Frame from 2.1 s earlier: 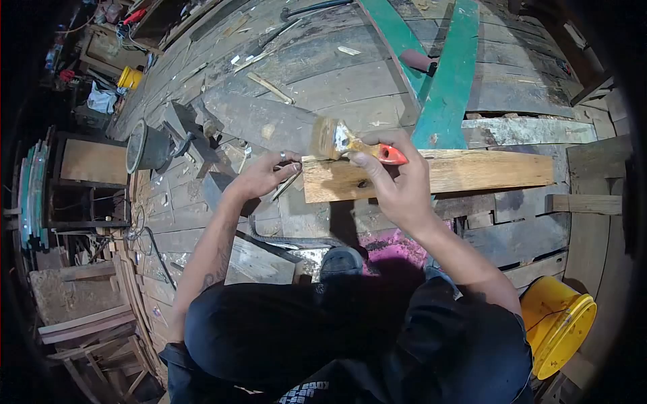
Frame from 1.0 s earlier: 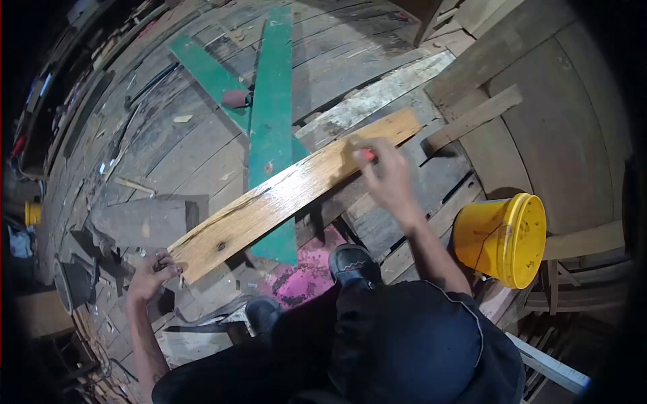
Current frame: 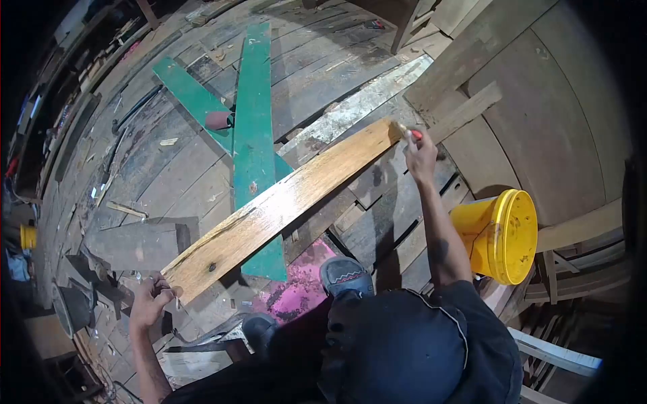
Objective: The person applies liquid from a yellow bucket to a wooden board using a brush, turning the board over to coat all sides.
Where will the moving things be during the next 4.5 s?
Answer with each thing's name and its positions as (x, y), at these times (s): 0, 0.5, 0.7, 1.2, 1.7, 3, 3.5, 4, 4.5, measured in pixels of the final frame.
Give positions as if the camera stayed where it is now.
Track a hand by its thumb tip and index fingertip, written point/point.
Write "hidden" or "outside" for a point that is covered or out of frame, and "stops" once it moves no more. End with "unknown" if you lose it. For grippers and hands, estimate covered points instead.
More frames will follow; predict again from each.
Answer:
paintbrush with red-tipped handle: (404, 132) (422, 132) (424, 128) (368, 161) (389, 143) (408, 155) (383, 186) (404, 177) (434, 164)
long wooden board: (286, 201) (282, 203) (282, 203) (286, 205) (287, 205) (292, 214) (294, 213) stops
left hand: (174, 293)/(168, 288) (168, 291)/(158, 272) (171, 296)/(158, 274) (174, 297)/(160, 278) (173, 297)/(159, 280) (179, 311)/(166, 282) (183, 312)/(170, 279) (184, 313)/(172, 282) (176, 297)/(171, 281)
right hand: (411, 131)/(412, 128) (439, 132)/(434, 128) (436, 127)/(433, 123) (388, 169)/(382, 161) (396, 154)/(390, 147) (421, 150)/(422, 147) (387, 191)/(393, 185) (404, 179)/(407, 176) (439, 164)/(437, 162)

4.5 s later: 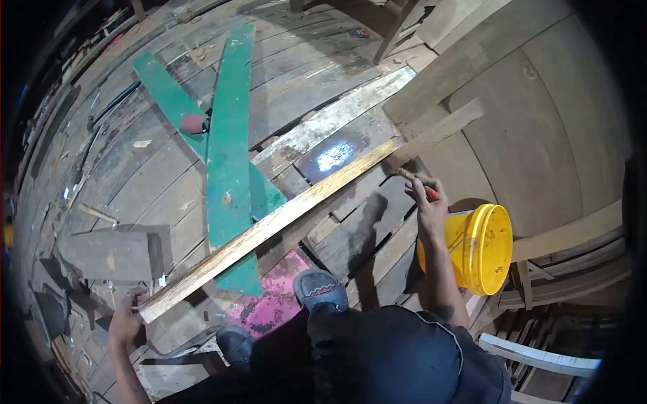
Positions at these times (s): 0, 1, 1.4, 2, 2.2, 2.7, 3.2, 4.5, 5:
paintbrush with red-tipped handle: (412, 180) (483, 250) (481, 254) (498, 239) (510, 243) (526, 212) (385, 193) (357, 200) (291, 253)
long wooden board: (271, 224) (281, 219) (279, 221) (275, 224) (276, 224) (278, 222) (264, 234) (229, 249) (262, 234)
left hand: (150, 310)/(144, 293) (135, 293)/(129, 277) (149, 300)/(146, 290) (159, 294)/(158, 291) (150, 302)/(152, 294) (154, 304)/(150, 287) (153, 313)/(148, 298) (154, 310)/(150, 295) (150, 303)/(148, 286)
right hand: (417, 179)/(415, 177) (480, 252)/(480, 248) (468, 253)/(468, 248) (508, 225)/(500, 233) (539, 227)/(526, 237) (562, 219)/(550, 212) (438, 188)/(416, 183) (385, 216)/(382, 200) (323, 273)/(306, 264)

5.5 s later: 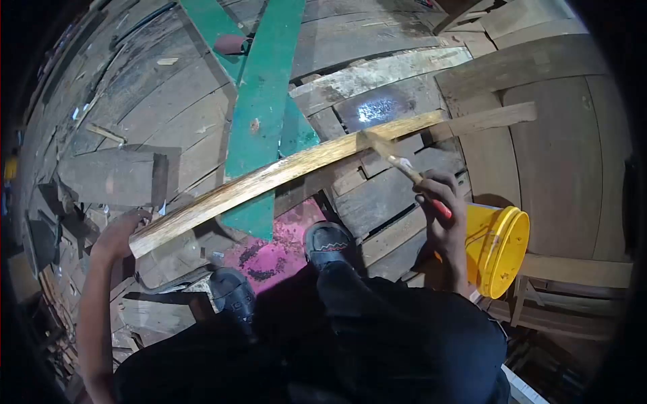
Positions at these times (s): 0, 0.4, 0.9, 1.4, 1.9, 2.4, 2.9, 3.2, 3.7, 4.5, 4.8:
paintbrush with red-tipped handle: (406, 170) (369, 179) (460, 139) (386, 165) (322, 197) (164, 309) (154, 301) (146, 293) (190, 260) (316, 186) (183, 254)
long wooden board: (288, 170) (295, 163) (294, 161) (292, 159) (278, 170) (263, 173) (264, 171) (265, 173) (271, 173) (259, 183) (268, 179)
left hand: (148, 239)/(146, 218) (154, 230)/(155, 211) (155, 235)/(158, 217) (149, 241)/(151, 220) (158, 258)/(154, 237) (151, 258)/(146, 239) (154, 257)/(149, 238) (155, 256)/(150, 238) (156, 255)/(151, 237) (131, 237)/(141, 220) (133, 241)/(140, 222)
right hand: (417, 199)/(420, 184) (384, 216)/(378, 198) (474, 147)/(470, 140) (380, 197)/(381, 179) (342, 224)/(330, 205) (206, 334)/(180, 339) (194, 328)/(168, 334) (182, 319)/(153, 324) (230, 291)/(202, 289) (338, 184)/(338, 173) (189, 266)/(183, 255)

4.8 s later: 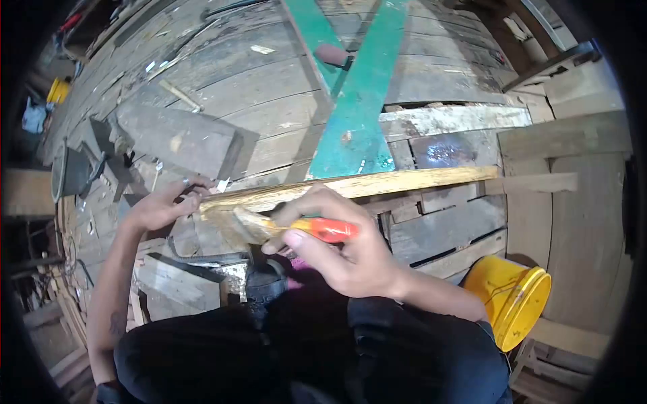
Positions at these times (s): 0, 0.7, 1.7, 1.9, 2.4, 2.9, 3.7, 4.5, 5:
paintbrush with red-tipped handle: (288, 226) (500, 194) (377, 194) (323, 202) (491, 174) (425, 177) (453, 168) (476, 165) (364, 181)
long wooden board: (352, 188) (347, 190) (346, 171) (348, 172) (344, 172) (348, 173) (355, 171) (332, 172) (324, 165)
left hand: (201, 202)/(208, 188) (211, 218)/(219, 178) (194, 184)/(192, 141) (183, 172)/(183, 153) (183, 206)/(181, 196) (192, 207)/(204, 196) (210, 211)/(210, 203) (202, 221)/(200, 206) (202, 214)/(195, 201)
right hand: (291, 239)/(287, 228) (515, 197)/(514, 194) (366, 219)/(368, 204) (330, 225)/(329, 211) (495, 172)/(494, 169) (427, 186)/(429, 174) (452, 175)/(455, 163) (476, 164)/(478, 159) (344, 186)/(369, 156)

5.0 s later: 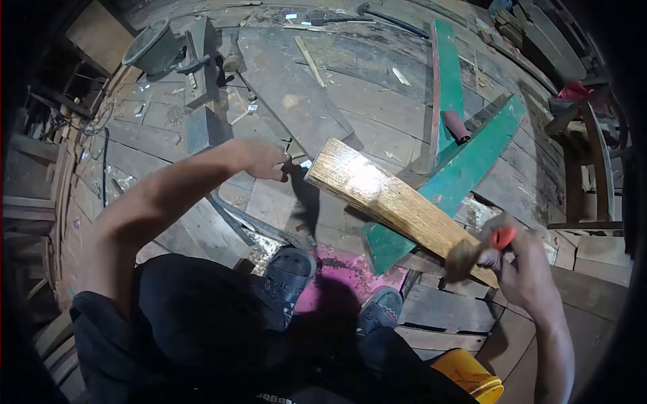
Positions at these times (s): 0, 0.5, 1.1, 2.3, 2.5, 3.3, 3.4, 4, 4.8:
paintbrush with red-tipped handle: (481, 251) (390, 186) (401, 171) (501, 249) (478, 236) (503, 255) (504, 251) (522, 282) (505, 259)
long wooden board: (399, 206) (392, 205) (402, 214) (418, 222) stops
left hand: (285, 180)/(280, 163) (281, 193)/(274, 174) (277, 197)/(275, 180) (275, 207)/(281, 192) (277, 205)/(283, 191) (280, 213)/(284, 198) stops
right hand: (475, 249)/(488, 237) (399, 188)/(420, 183) (395, 178)/(407, 177) (494, 240)/(499, 246) (470, 237)/(482, 246) (498, 254)/(501, 259) (500, 249)/(500, 252) (525, 278)/(523, 283) (506, 257)/(503, 269)

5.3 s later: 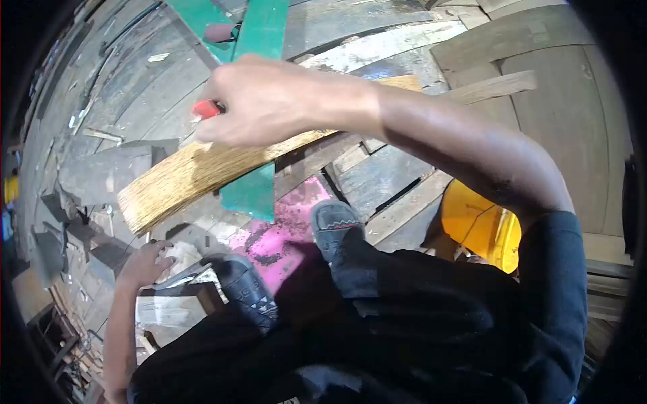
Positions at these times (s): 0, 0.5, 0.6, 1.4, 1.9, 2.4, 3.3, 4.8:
paintbrush with red-tipped handle: (207, 119) (105, 186) (122, 197) (375, 111) (440, 85) (422, 79) (292, 118) (213, 134)
right hand: (212, 121)/(239, 110) (93, 191)/(110, 190) (111, 189)/(124, 192) (404, 99)/(403, 105) (454, 76)/(461, 74) (427, 73)/(434, 72) (263, 109)/(293, 123) (231, 99)/(246, 110)

